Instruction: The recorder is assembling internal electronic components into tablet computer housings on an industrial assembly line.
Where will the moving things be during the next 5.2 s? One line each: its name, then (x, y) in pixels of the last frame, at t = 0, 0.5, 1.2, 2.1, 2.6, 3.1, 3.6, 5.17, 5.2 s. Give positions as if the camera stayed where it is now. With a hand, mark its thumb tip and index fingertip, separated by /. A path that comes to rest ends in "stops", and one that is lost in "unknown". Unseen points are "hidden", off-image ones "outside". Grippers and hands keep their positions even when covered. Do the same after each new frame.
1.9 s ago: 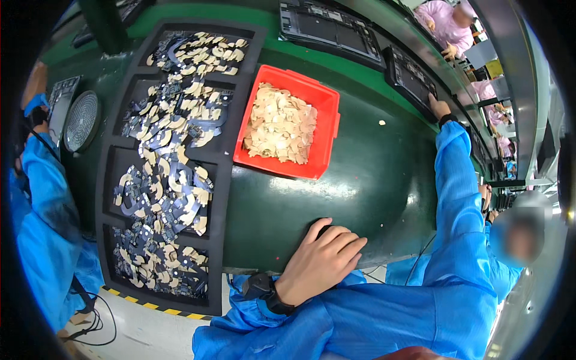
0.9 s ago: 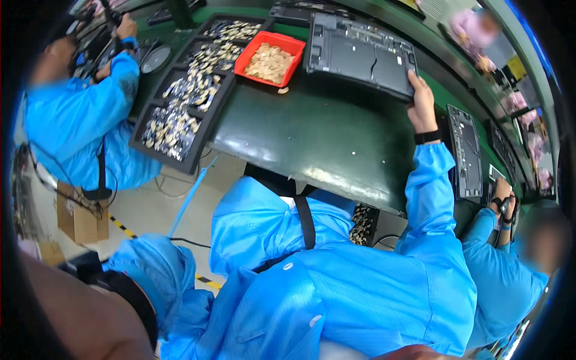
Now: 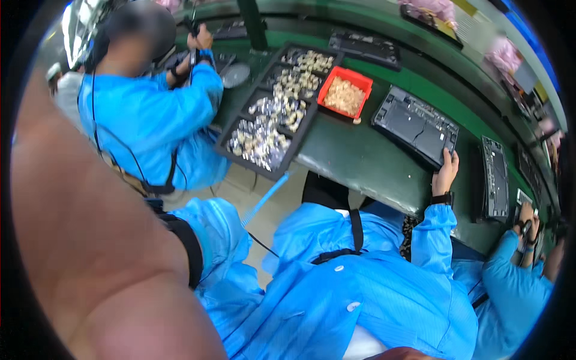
dark gray tablet housing: (415, 125) (417, 138) (417, 146) (429, 148) stops
small black flex cable: hidden hidden hidden (368, 124) (390, 168) (381, 170) (374, 168) (374, 162) (374, 163)
right hand: (445, 148)/(447, 145) (445, 164)/(449, 161) (446, 176)/(450, 172) (431, 174)/(438, 159) (393, 173)/(389, 168) (384, 178)/(379, 172) (376, 177)/(373, 168) (372, 171)/(368, 164) (374, 171)/(371, 164)

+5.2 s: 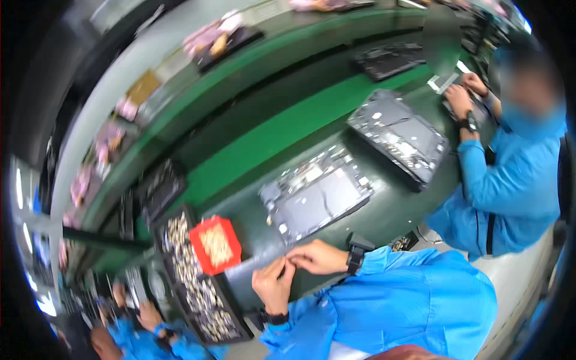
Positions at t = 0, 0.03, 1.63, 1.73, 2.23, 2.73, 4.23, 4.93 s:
dark gray tablet housing: (316, 192) (316, 192) (316, 192) (316, 192) (316, 192) (316, 192) (316, 192) (327, 222)
small black flex cable: (287, 256) (287, 258) (305, 247) (304, 248) (304, 238) (301, 242) (332, 222) (381, 222)
left hand: (288, 266)/(283, 264) (289, 264)/(285, 263) (298, 255)/(293, 250) (300, 257)/(294, 251) (300, 253)/(295, 246) (301, 256)/(298, 250) (332, 238)/(334, 239) (337, 212)/(318, 183)
right hand: (293, 267)/(285, 263) (293, 265)/(287, 261) (311, 249)/(305, 246) (312, 248)/(306, 245) (317, 235)/(309, 231) (313, 241)/(306, 236) (337, 217)/(333, 217) (382, 222)/(381, 218)

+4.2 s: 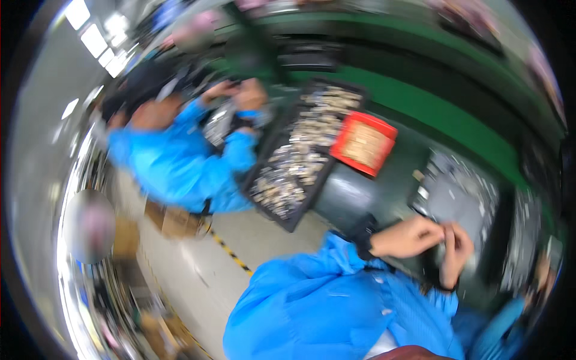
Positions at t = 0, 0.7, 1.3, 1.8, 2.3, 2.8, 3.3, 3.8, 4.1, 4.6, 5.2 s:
dark gray tablet housing: (456, 198) (437, 225) (417, 253) stops
small black flex cable: (445, 229) (460, 269) (446, 253) (444, 246) (443, 247) (442, 246) (449, 252) (455, 267) stops
left hand: (438, 239)/(434, 241) (447, 227)/(459, 195) (431, 253)/(444, 242) (430, 251)/(440, 242) (430, 252)/(441, 243) (429, 251)/(441, 242) (433, 254)/(444, 242) (446, 268)/(452, 264) stops
right hand: (447, 231)/(445, 227) (460, 270)/(462, 266) (452, 249)/(451, 248) (449, 245)/(448, 246) (449, 247)/(447, 247) (449, 246)/(447, 246) (449, 260)/(455, 252) (462, 269)/(465, 263) (451, 273)/(457, 266) (459, 266)/(463, 263) (465, 265)/(468, 260)

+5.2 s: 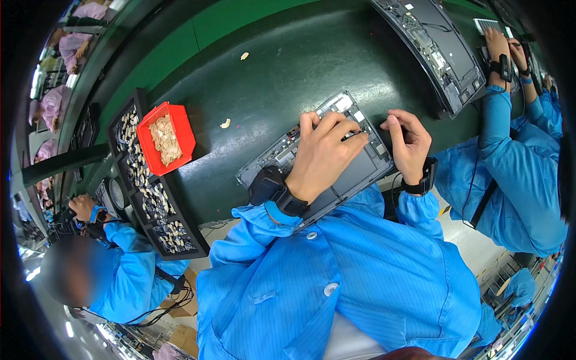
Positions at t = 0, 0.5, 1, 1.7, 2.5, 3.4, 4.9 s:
dark gray tablet housing: (316, 161) (319, 160) (315, 161) (252, 187) (88, 138) stops
dark gray tablet housing: hidden hidden hidden hidden outside outside (281, 113)
left hand: (362, 146)/(364, 139) (363, 145)/(366, 138) (374, 161)/(367, 133) (362, 186)/(364, 145) (269, 172)/(261, 159) (178, 192)/(169, 191) (211, 143)/(207, 135)
right hand: (389, 119)/(387, 111) (387, 119)/(386, 111) (379, 120)/(377, 116) (378, 122)/(377, 124) outside outside (248, 158)/(218, 152)

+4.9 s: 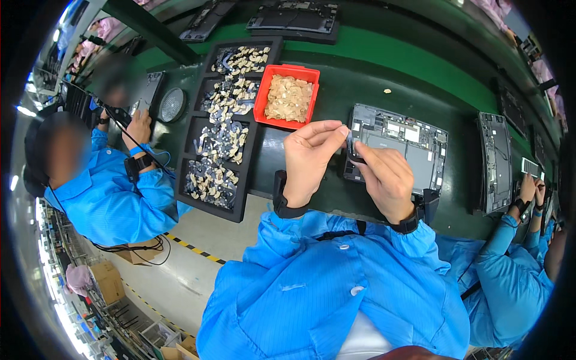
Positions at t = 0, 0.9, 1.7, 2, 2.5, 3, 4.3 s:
dark gray tablet housing: (399, 149) (399, 149) (399, 149) (399, 149) (399, 149) (399, 149) (390, 161)
small black flex cable: (350, 142) (372, 149) (358, 142) (354, 156) (355, 150) (352, 158) (439, 188)
left hand: (342, 132)/(339, 123) (363, 153)/(362, 139) (355, 156)/(361, 144) (347, 155)/(352, 144) (351, 157)/(351, 146) (344, 151)/(344, 147) (408, 157)/(420, 142)
right hand: (360, 164)/(356, 144) (378, 155)/(366, 146) (361, 149)/(349, 149) (356, 162)/(345, 163) (363, 158)/(353, 150) (360, 163)/(354, 152) (442, 183)/(441, 177)

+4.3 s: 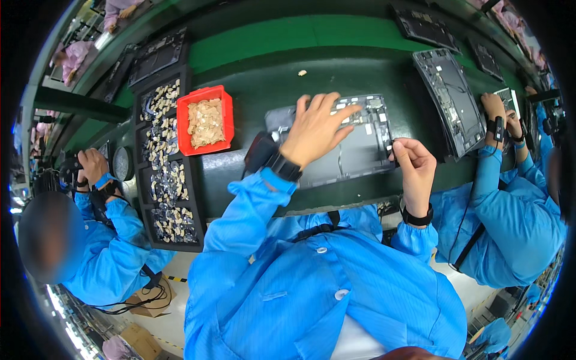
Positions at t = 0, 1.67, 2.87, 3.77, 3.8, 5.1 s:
dark gray tablet housing: (331, 140) (327, 185) (328, 183) (336, 180) (336, 179) (274, 33)
small black flex cable: (392, 149) (360, 161) (377, 160) (381, 167) (382, 167) hidden
left hand: (347, 130)/(355, 109) (342, 175)/(350, 159) (371, 172)/(374, 158) (375, 175)/(376, 168) (375, 175)/(377, 168) (333, 196)/(332, 191)
right hand: (394, 144)/(392, 137) (363, 155)/(364, 153) (383, 155)/(385, 136) (401, 149)/(403, 140) (401, 150)/(402, 140) (327, 20)/(323, 27)

